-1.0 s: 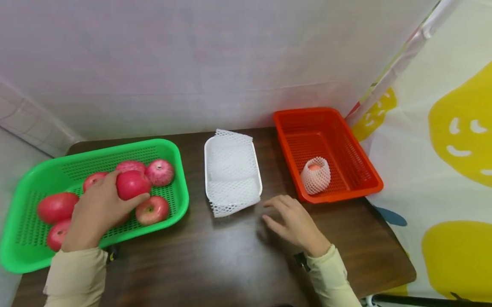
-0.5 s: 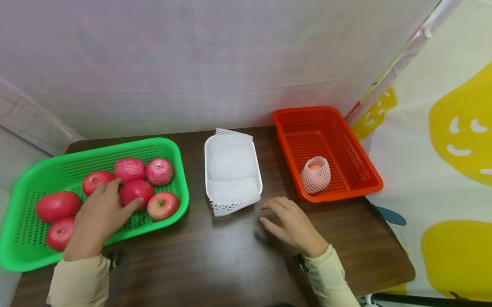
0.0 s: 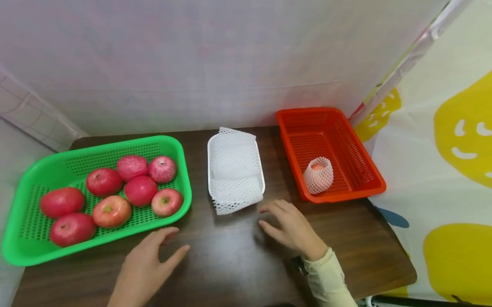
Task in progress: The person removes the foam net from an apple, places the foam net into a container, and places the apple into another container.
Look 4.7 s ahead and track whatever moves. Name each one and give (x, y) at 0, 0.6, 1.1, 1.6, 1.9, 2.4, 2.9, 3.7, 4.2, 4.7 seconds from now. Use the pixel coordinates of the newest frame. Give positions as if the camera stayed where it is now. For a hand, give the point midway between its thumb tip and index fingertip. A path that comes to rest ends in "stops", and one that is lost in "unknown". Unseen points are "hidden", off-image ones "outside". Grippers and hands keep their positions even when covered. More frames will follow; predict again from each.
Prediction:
red-orange apple: (318, 174) (318, 174) (318, 176) (315, 174) (312, 166) (267, 221) (249, 239) (230, 245) (219, 245) (209, 247)
white foam net: (318, 177) (318, 177) (318, 178) (314, 175) (311, 167) (267, 222) (249, 241) (232, 248) (223, 248) (247, 223)
left hand: (183, 235) (196, 241) (199, 244) (199, 245) (200, 245) (203, 246) (205, 245) (222, 246) (216, 245) (206, 245)
right hand: (258, 217) (292, 184) (304, 169) (308, 170) (307, 167) (264, 218) (244, 239) (228, 244) (235, 240) (268, 213)

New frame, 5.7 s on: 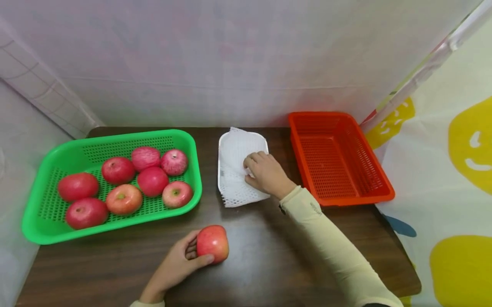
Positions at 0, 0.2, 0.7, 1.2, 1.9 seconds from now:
red-orange apple: (212, 244) (212, 243) (213, 243) (161, 208) (86, 158)
left hand: (211, 243) (211, 242) (211, 242) (160, 205) (87, 165)
right hand: (246, 170) (246, 175) (258, 166) (269, 180) (274, 195)

